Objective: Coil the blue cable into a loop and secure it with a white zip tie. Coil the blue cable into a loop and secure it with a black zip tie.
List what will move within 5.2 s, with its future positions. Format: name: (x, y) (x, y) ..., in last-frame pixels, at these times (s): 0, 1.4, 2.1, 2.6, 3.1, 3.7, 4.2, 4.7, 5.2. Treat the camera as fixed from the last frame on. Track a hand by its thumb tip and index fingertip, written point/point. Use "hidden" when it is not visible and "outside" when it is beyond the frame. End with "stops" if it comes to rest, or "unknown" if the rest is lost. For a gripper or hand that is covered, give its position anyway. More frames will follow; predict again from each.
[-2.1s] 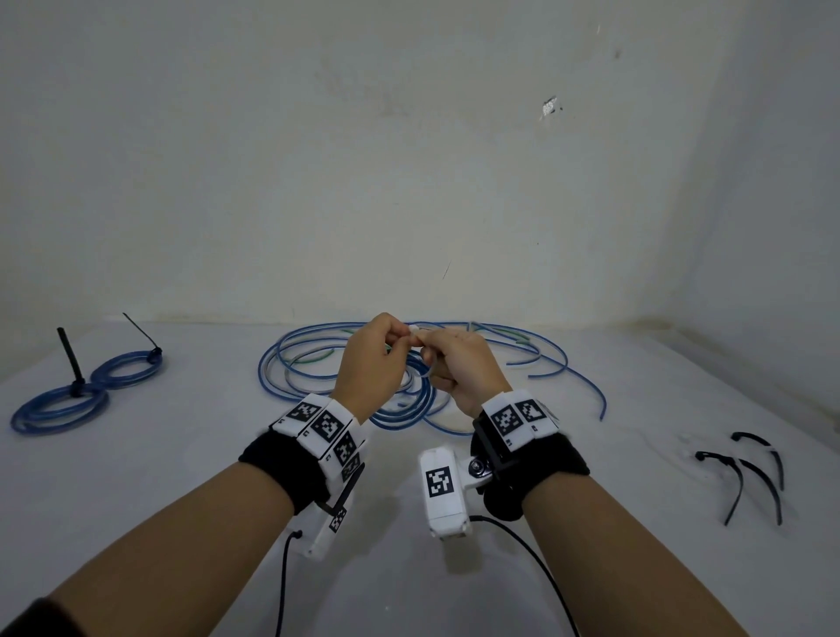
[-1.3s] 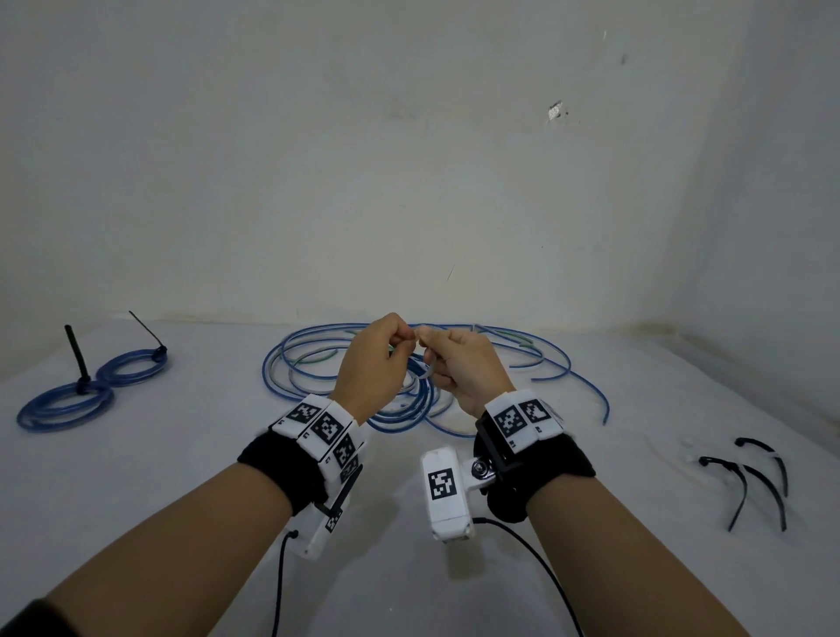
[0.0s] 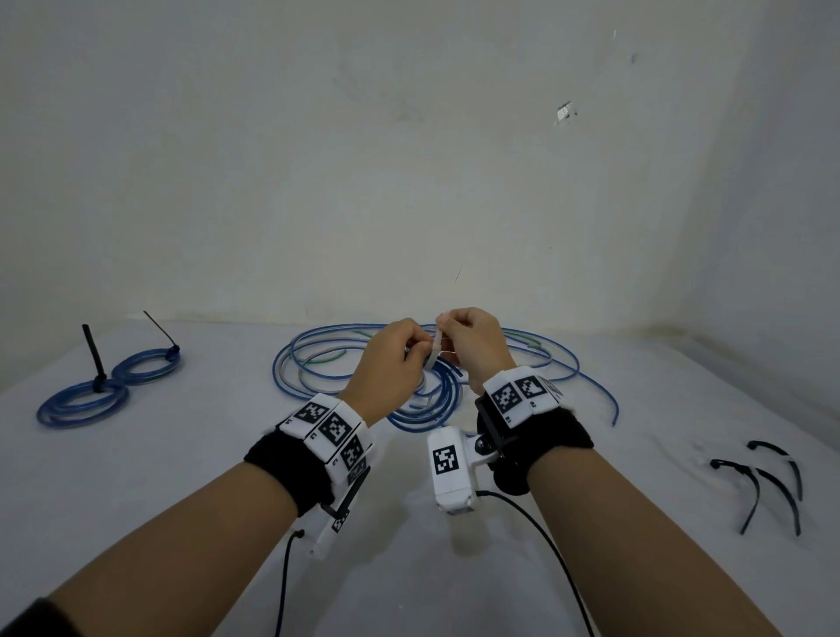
coiled blue-grey cable: (425, 398) (405, 365) (370, 357) (320, 334) (288, 340) (184, 365) (36, 461) (33, 469) (33, 469)
white zip tie: (436, 347) (408, 319) (374, 310) (322, 292) (267, 270) (208, 309) (79, 400) (66, 414) (66, 414)
left hand: (425, 337)/(430, 346) (395, 299)/(401, 311) (362, 298)/(366, 307) (298, 282)/(312, 282) (259, 297)/(261, 287) (159, 338)/(169, 337) (9, 441)/(11, 440) (47, 404)/(27, 411) (338, 365)/(330, 372)
right hand: (439, 319)/(438, 325) (406, 292)/(405, 309) (373, 293)/(370, 307) (319, 293)/(316, 306) (293, 313)/(293, 314) (201, 373)/(205, 355) (53, 449)/(71, 445) (91, 420)/(113, 416) (372, 373)/(379, 381)

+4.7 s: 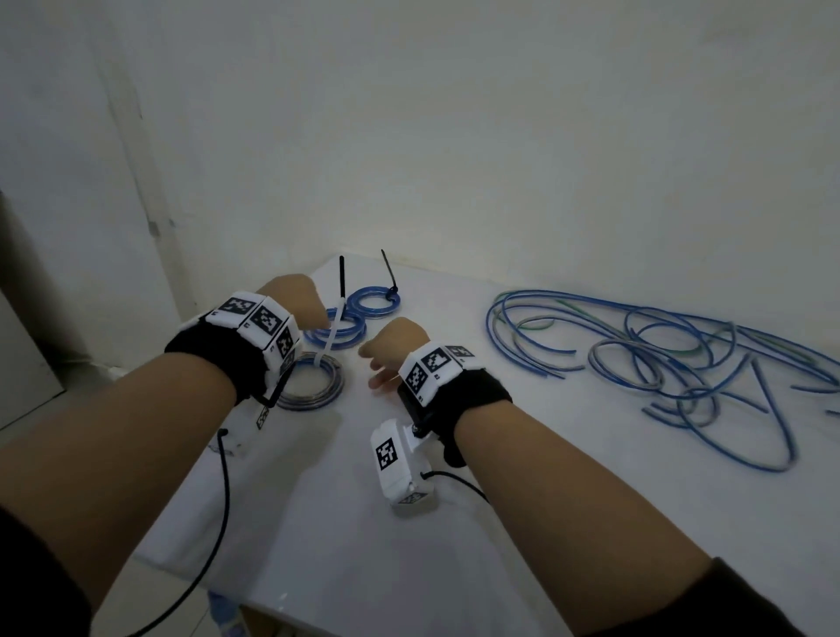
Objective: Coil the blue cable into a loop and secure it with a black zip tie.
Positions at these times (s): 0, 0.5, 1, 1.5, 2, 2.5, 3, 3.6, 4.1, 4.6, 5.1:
long blue cable: (742, 423) (742, 423) (750, 405) (835, 375) outside outside outside outside outside outside outside
left hand: (327, 327)/(312, 330) (602, 346)/(587, 351) (677, 392)/(676, 380) (736, 364)/(728, 359) (803, 317)/(815, 345) (824, 244)/outside (817, 298)/(804, 311) (779, 322)/(766, 360) (784, 338)/(759, 381) (790, 239)/(803, 285) (757, 225)/(800, 243)
right hand: (362, 350)/(368, 348) (634, 361)/(635, 371) (688, 421)/(695, 407) (757, 351)/(751, 350) outside (824, 341)/(788, 328) (796, 361)/(776, 346) (827, 320)/(810, 316) outside (754, 325)/(744, 307) (802, 292)/(766, 297)

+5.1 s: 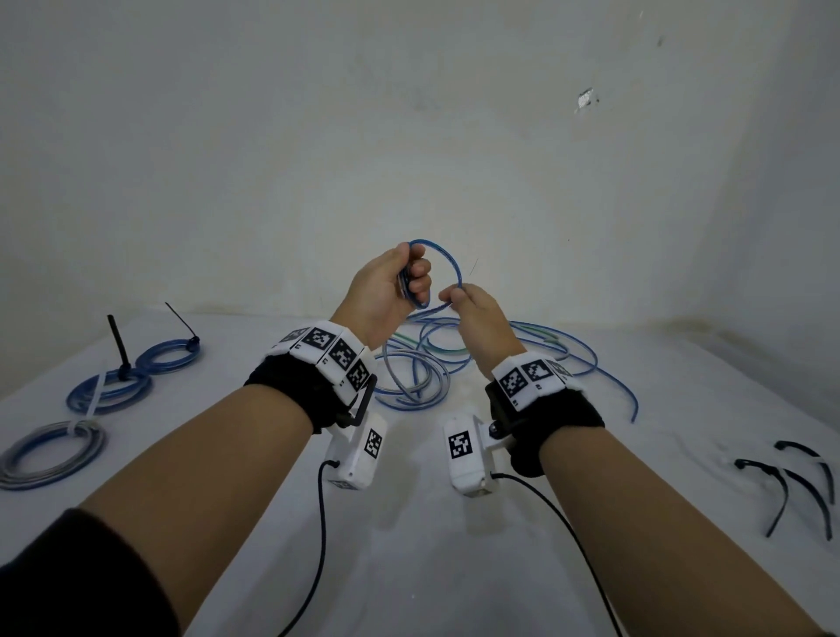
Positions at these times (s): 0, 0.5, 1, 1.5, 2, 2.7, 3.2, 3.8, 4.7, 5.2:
long blue cable: (432, 277) (396, 267) (382, 258) (377, 282) (372, 296) (406, 304) (412, 324) (401, 320) (404, 300) (405, 271)
left hand: (403, 245)/(422, 255) (356, 233)/(372, 236) (391, 228)/(408, 246) (414, 274)/(413, 293) (402, 278)/(395, 310) (419, 293)/(403, 329) (419, 280)/(408, 320) (414, 285)/(413, 325) (392, 260)/(400, 288) (372, 230)/(375, 258)
right hand: (456, 290)/(436, 297) (441, 338)/(443, 330) (439, 311)/(425, 319) (425, 353)/(427, 338) (462, 318)/(462, 319) (459, 286)/(460, 306) (454, 289)/(450, 284) (437, 302)/(426, 312) (465, 281)/(447, 266) (419, 328)/(425, 328)

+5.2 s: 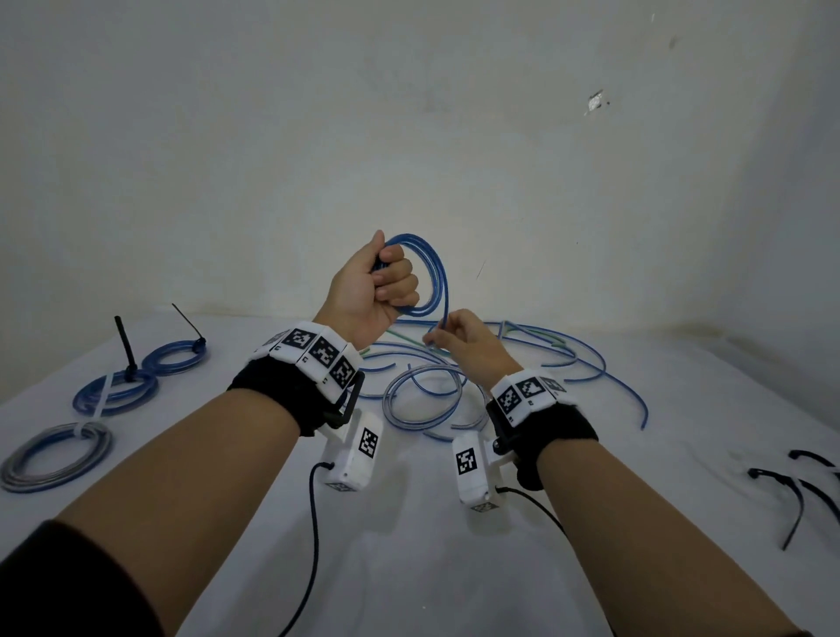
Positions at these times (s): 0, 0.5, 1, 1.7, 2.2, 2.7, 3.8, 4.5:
long blue cable: (415, 274) (374, 248) (383, 262) (430, 341) (436, 330) (423, 306) (407, 293) (413, 291)
left hand: (383, 233)/(387, 262) (341, 211)/(363, 227) (390, 250)/(403, 269) (435, 308)/(440, 337) (427, 283)/(445, 311) (395, 254)/(415, 283) (376, 251)/(410, 267) (393, 255)/(427, 264)
right hand: (428, 332)/(434, 332) (442, 335)/(447, 328) (445, 334)/(444, 335) (460, 306)/(450, 314) (458, 316)/(462, 308) (452, 322)/(456, 310) (432, 320)/(435, 332) (434, 314)/(432, 333)

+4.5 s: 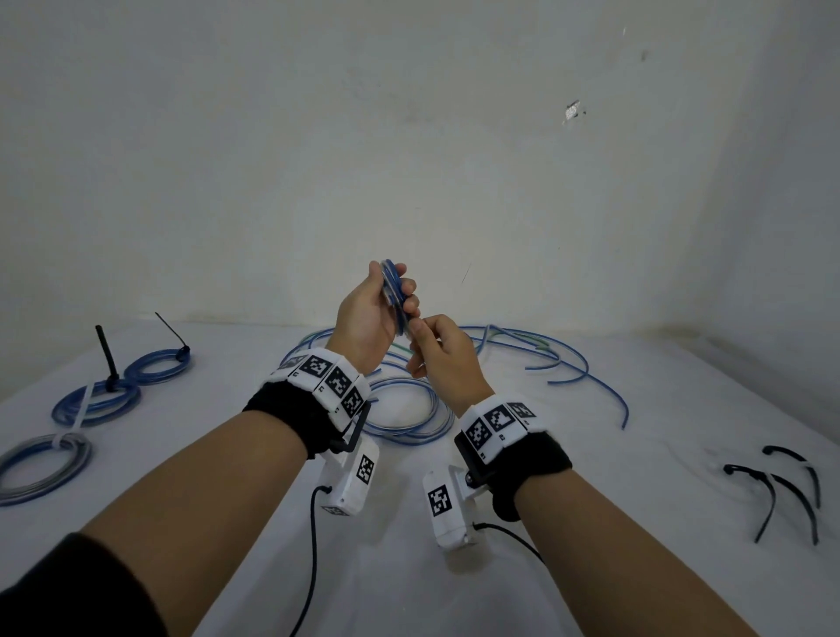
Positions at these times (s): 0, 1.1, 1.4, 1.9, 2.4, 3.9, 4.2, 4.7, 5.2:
long blue cable: (394, 297) (426, 363) (429, 374) (428, 384) (429, 385) (467, 350) (520, 361) (652, 391) (695, 403)
left hand: (373, 262)/(406, 270) (423, 303)/(426, 332) (427, 319)/(427, 340) (419, 342)/(424, 347) (417, 348)/(425, 346) (457, 307)/(470, 329) (509, 320)/(525, 343) (635, 346)/(654, 370) (672, 361)/(692, 381)
right hand: (415, 319)/(413, 338) (435, 320)/(430, 321) (428, 330)/(427, 327) (425, 342)/(424, 337) (421, 347)/(423, 342) (483, 311)/(481, 312) (540, 319)/(541, 322) (669, 356)/(666, 351) (754, 459)/(762, 461)

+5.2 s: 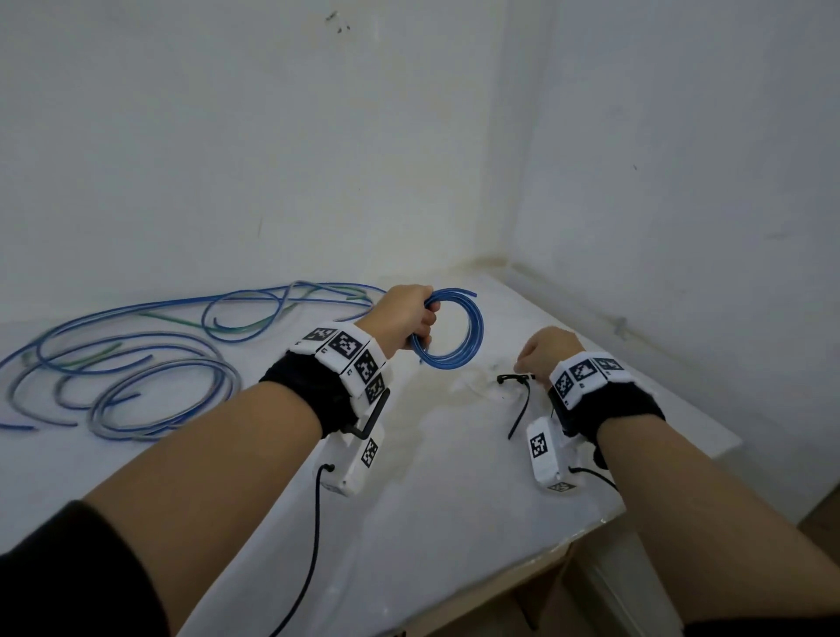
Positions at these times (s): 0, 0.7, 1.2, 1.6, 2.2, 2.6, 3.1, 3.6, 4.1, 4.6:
long blue cable: (446, 328) (398, 318) (222, 307) (134, 339) (112, 342) (96, 342) (94, 339) (85, 337) (86, 342) (87, 344)
black zip tie: (526, 393) (469, 320) (216, 247) (82, 251) (51, 254) (32, 270) (16, 286) (13, 296) (14, 299) (16, 303)
left hand: (428, 291)/(438, 308) (380, 283)/(391, 297) (197, 267)/(209, 283) (107, 302)/(121, 316) (97, 291)/(95, 303) (76, 278)/(82, 295) (67, 278)/(85, 292) (59, 270)/(75, 287) (65, 272)/(75, 290) (67, 276)/(75, 294)
right hand: (516, 366)/(525, 366) (473, 325)/(465, 317) (250, 285)/(246, 294) (136, 295)/(137, 300) (115, 270)/(113, 270) (107, 262)/(95, 276) (106, 289)/(87, 277) (81, 281)/(78, 280) (78, 280)/(72, 282) (81, 284)/(71, 284)

